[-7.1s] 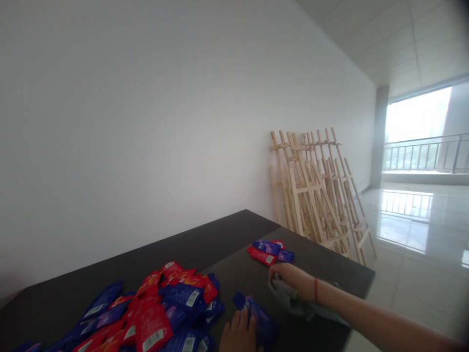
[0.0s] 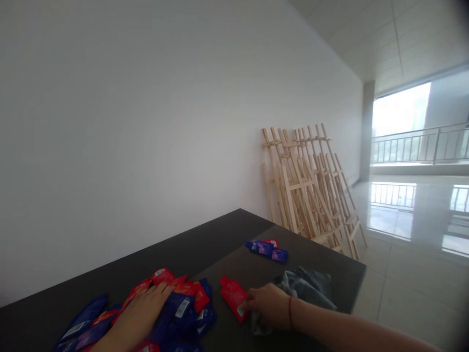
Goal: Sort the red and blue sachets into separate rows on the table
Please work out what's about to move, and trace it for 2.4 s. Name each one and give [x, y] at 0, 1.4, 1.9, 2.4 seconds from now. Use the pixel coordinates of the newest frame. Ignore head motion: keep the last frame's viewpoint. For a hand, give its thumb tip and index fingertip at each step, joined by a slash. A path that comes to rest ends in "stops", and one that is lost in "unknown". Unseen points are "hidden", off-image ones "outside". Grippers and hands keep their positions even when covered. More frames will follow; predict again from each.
grey cloth: [304, 289] [282, 293] [279, 291] [292, 287]
red sachet: [234, 297] hidden hidden [235, 310]
right hand: [261, 320]/[243, 312] [242, 339]/[236, 333] [224, 318]/[222, 313] [253, 299]/[250, 296]

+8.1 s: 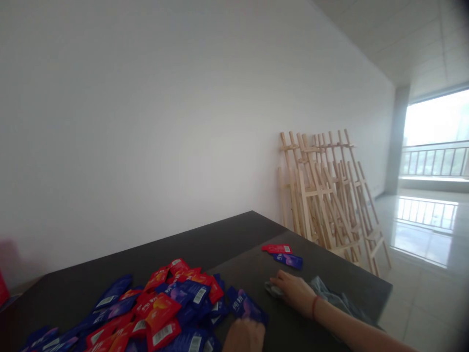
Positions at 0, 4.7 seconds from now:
grey cloth: [330, 301] [313, 298]
blue sachet: [247, 307] [225, 313]
blue sachet: [289, 260] [245, 310]
left hand: [257, 332]/[262, 332] [282, 343]/[273, 306]
right hand: [283, 300]/[268, 288] [273, 298]/[271, 297]

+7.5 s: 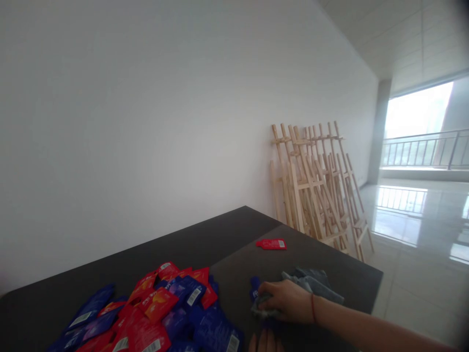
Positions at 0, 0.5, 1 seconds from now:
grey cloth: [308, 286] [311, 283] [324, 287]
right hand: [273, 321]/[259, 312] [268, 298]/[257, 290] [276, 289]/[271, 289]

